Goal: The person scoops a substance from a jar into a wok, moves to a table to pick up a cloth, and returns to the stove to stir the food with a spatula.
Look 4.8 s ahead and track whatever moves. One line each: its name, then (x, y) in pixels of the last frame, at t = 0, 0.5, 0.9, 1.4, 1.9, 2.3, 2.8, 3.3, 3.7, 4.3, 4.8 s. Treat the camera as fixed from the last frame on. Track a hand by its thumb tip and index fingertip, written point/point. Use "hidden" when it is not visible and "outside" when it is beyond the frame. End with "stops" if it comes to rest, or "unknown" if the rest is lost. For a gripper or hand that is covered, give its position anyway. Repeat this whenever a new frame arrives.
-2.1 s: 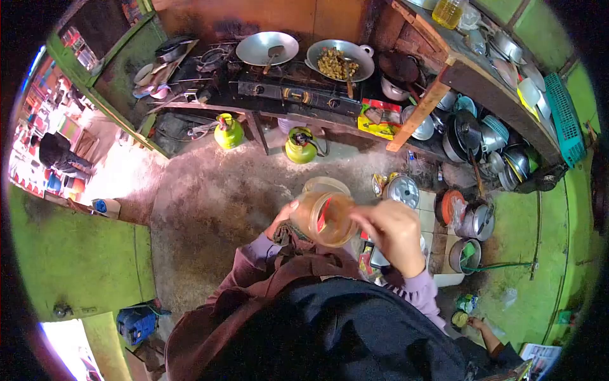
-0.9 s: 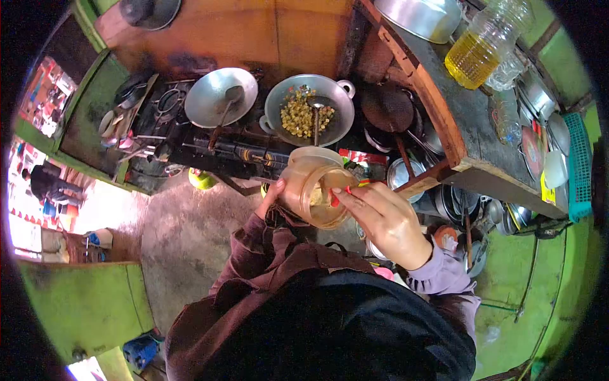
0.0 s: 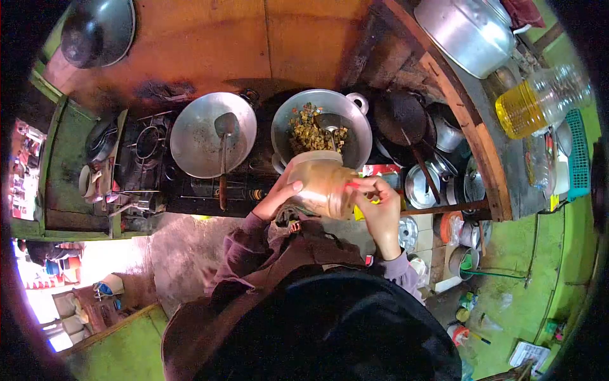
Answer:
clear plastic seasoning jar: (324, 189) (255, 184) (245, 197) (254, 191) (287, 197) (305, 244) (339, 356) outside outside outside outside
translucent round jar lid: (316, 158) (239, 163) (227, 178) (238, 171) (276, 172) (281, 224) (325, 374) outside outside outside outside
small red plastic spoon: (350, 186) (335, 125) (336, 127) (338, 129) (297, 199) (328, 271) (346, 351) outside hidden hidden hidden
dark brown cloth: (290, 215) (244, 219) (239, 231) (245, 226) (273, 231) (301, 278) (337, 375) outside outside outside outside
left hand: (301, 182)/(306, 158) (220, 189)/(239, 179) (210, 206)/(227, 195) (220, 199)/(238, 188) (255, 192)/(280, 180) (269, 259)/(285, 231) (312, 378)/(307, 353) outside outside outside outside
right hand: (351, 191)/(356, 186) (351, 127)/(354, 124) (344, 131)/(348, 128) (346, 137)/(346, 136) (309, 206)/(308, 195) (358, 268)/(354, 260) (351, 377)/(291, 365) outside outside outside outside

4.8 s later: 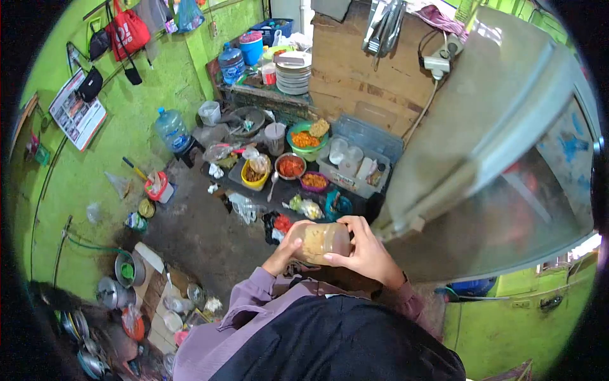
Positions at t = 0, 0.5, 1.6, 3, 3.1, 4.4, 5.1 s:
clear plastic seasoning jar: (321, 243) (326, 145) hidden hidden hidden hidden hidden
translucent round jar lid: (341, 242) (335, 147) hidden hidden hidden hidden hidden
dark brown cloth: (299, 268) (257, 191) (290, 188) outside outside hidden hidden
left hand: (302, 239)/(311, 224) (256, 162)/(271, 169) (300, 164)/(308, 185) outside outside unknown
right hand: (330, 257)/(343, 222) (325, 150)/(345, 140) (314, 229)/(321, 224) outside outside unknown

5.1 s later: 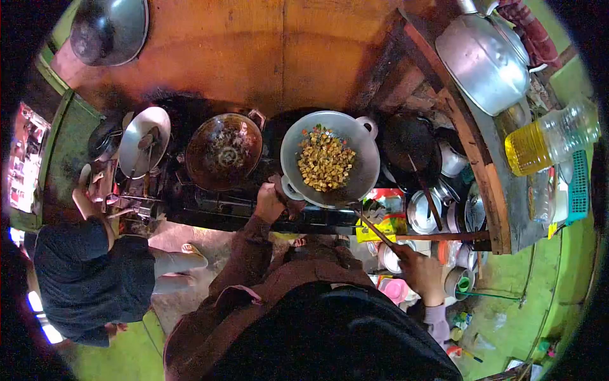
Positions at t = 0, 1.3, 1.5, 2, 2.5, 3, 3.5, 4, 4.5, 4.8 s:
metal spatula with wooden handle: (366, 222) (386, 179) (347, 186) (371, 175) (330, 183) (375, 218) (384, 205) (386, 181) (364, 166) (385, 178)
left hand: (282, 188)/(291, 180) (292, 187)/(281, 183) (296, 187)/(285, 183) (294, 188)/(282, 186) (294, 190)/(282, 187) (296, 194)/(288, 194) (303, 198)/(295, 195) (303, 197)/(294, 196) (301, 195)/(290, 193) (300, 195)/(289, 191)
right hand: (402, 263)/(400, 247) (404, 193)/(407, 192) (371, 205)/(365, 212) (390, 197)/(396, 190) (354, 219)/(356, 206) (415, 252)/(414, 233) (419, 242)/(419, 226) (408, 205)/(408, 196) (386, 190)/(392, 182) (406, 193)/(405, 195)

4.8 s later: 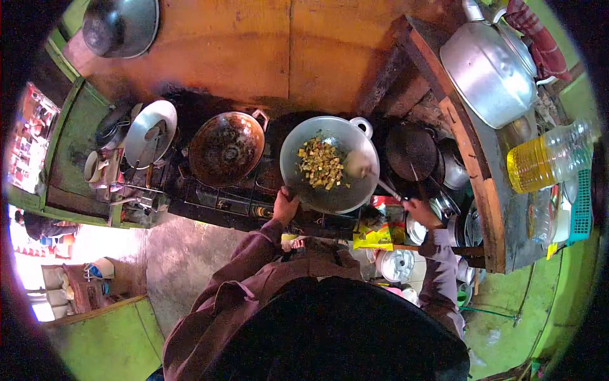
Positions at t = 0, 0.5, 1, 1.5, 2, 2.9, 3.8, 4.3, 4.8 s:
metal spatula with wooden handle: (383, 186) (353, 183) (371, 206) (361, 180) (334, 170) (347, 192) (389, 174) (354, 182) (372, 208)
right hand: (404, 202)/(404, 205) (372, 209)/(379, 207) (390, 223)/(394, 223) (378, 212)/(387, 208) (346, 207)/(350, 193) (367, 219)/(370, 212) (410, 190)/(414, 190) (372, 203)/(378, 203) (393, 226)/(391, 225)

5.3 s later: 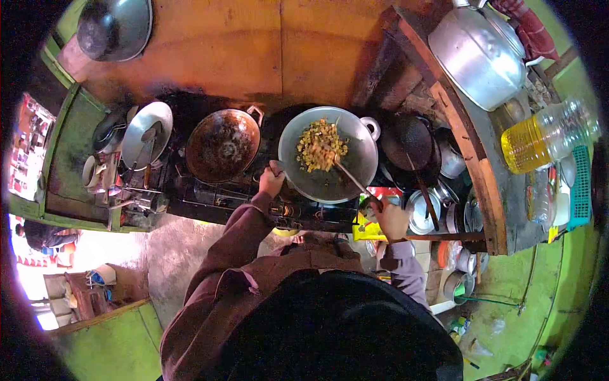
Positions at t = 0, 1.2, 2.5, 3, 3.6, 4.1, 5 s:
dark brown cloth: (276, 169) (272, 154) (273, 160) (273, 162) (275, 169) (275, 169) (278, 173)
metal spatula with wooden handle: (353, 180) (354, 179) (365, 167) (331, 177) (369, 211) (364, 194) (359, 160)
left hand: (284, 173)/(273, 170) (277, 161)/(265, 155) (278, 165)/(268, 161) (279, 167)/(269, 163) (281, 174)/(272, 170) stops
right hand: (375, 203)/(383, 203) (378, 192)/(373, 193) (387, 192)/(396, 190) (346, 207)/(350, 194) (406, 247)/(405, 230) (393, 219)/(394, 207) (377, 180)/(383, 176)

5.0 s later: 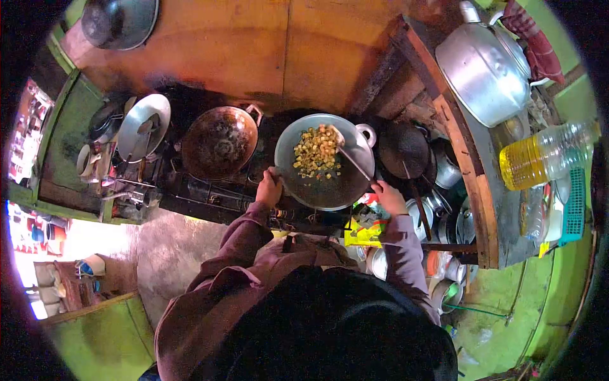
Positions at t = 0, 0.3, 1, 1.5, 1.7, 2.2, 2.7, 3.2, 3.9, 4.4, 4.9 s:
metal spatula with wooden handle: (356, 167) (377, 168) (355, 180) (321, 177) (332, 201) (342, 215) (366, 217) (378, 189) (378, 178) (344, 181) (368, 201)
right hand: (373, 187)/(379, 183) (398, 192)/(401, 186) (381, 209)/(386, 202) (334, 211)/(337, 199) (360, 232)/(360, 220) (365, 248)/(368, 235) (393, 247)/(394, 235) (394, 226)/(393, 213) (397, 203)/(400, 200) (363, 207)/(364, 204) (386, 218)/(387, 214)

